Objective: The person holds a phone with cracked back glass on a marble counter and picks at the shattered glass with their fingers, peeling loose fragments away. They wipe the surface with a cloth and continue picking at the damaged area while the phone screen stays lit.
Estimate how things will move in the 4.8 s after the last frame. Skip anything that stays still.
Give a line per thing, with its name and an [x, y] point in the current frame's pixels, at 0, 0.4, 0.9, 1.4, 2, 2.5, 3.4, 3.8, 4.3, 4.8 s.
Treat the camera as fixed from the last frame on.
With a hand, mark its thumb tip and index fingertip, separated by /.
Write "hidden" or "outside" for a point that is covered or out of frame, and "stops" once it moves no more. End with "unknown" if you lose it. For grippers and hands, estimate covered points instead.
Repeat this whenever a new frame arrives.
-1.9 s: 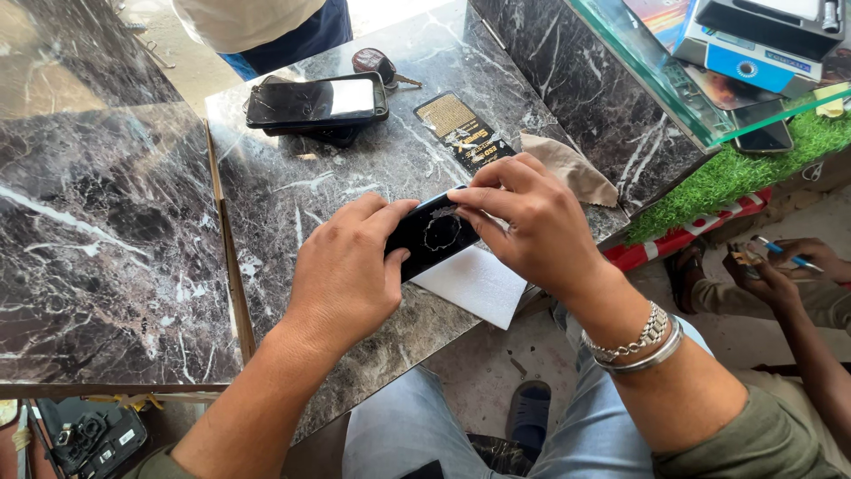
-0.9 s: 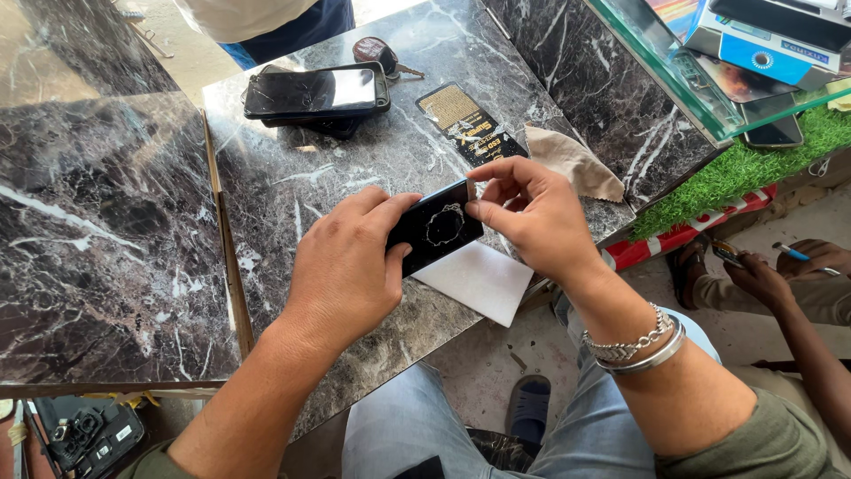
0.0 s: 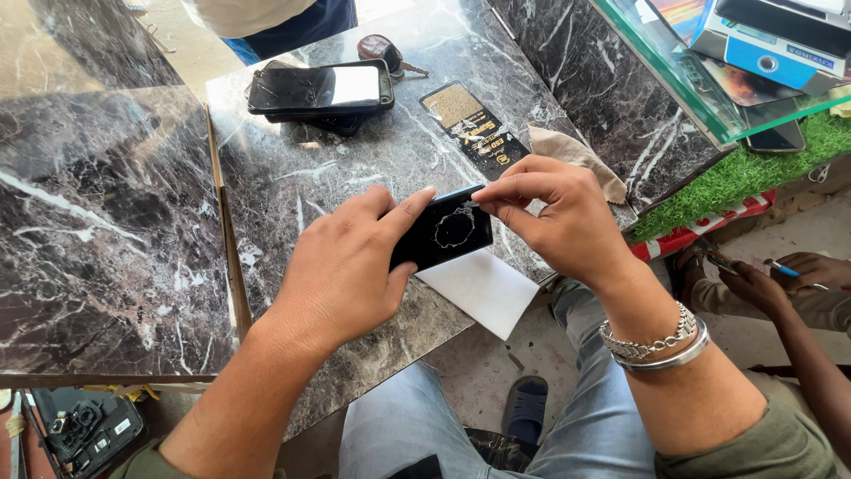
right hand: [494, 207]/[480, 195] [493, 212]/[486, 196] [500, 209]/[486, 202] [495, 210]/[485, 201] [493, 203]/[480, 196] [496, 202]/[482, 194] [479, 197]/[517, 190] [477, 196]/[511, 191] [480, 205]/[491, 188] [492, 211]/[479, 195]

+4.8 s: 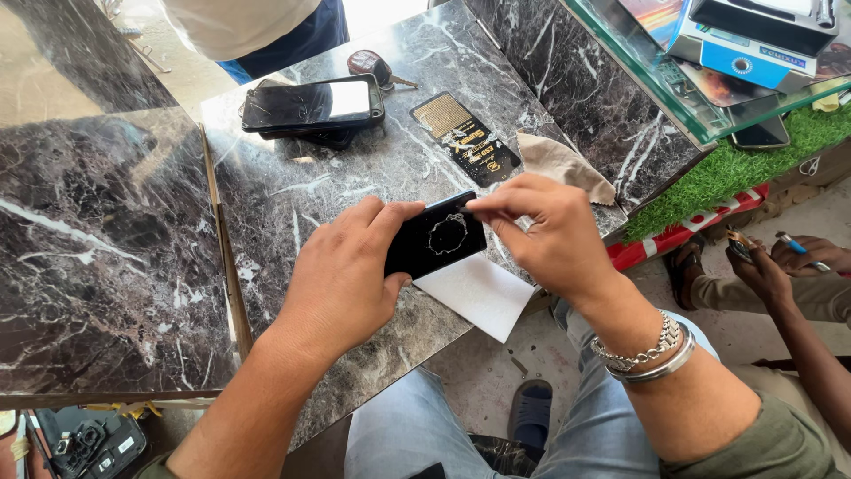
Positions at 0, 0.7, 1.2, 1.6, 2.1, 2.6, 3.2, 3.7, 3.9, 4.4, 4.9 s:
right hand: [484, 217]/[470, 202] [470, 227]/[459, 208] [475, 226]/[459, 207] [477, 226]/[453, 209] [469, 226]/[455, 210] [470, 230]/[456, 212] [473, 232]/[467, 211] [470, 229]/[474, 206] [468, 231]/[472, 207] [466, 233]/[469, 210] [478, 229]/[477, 218]

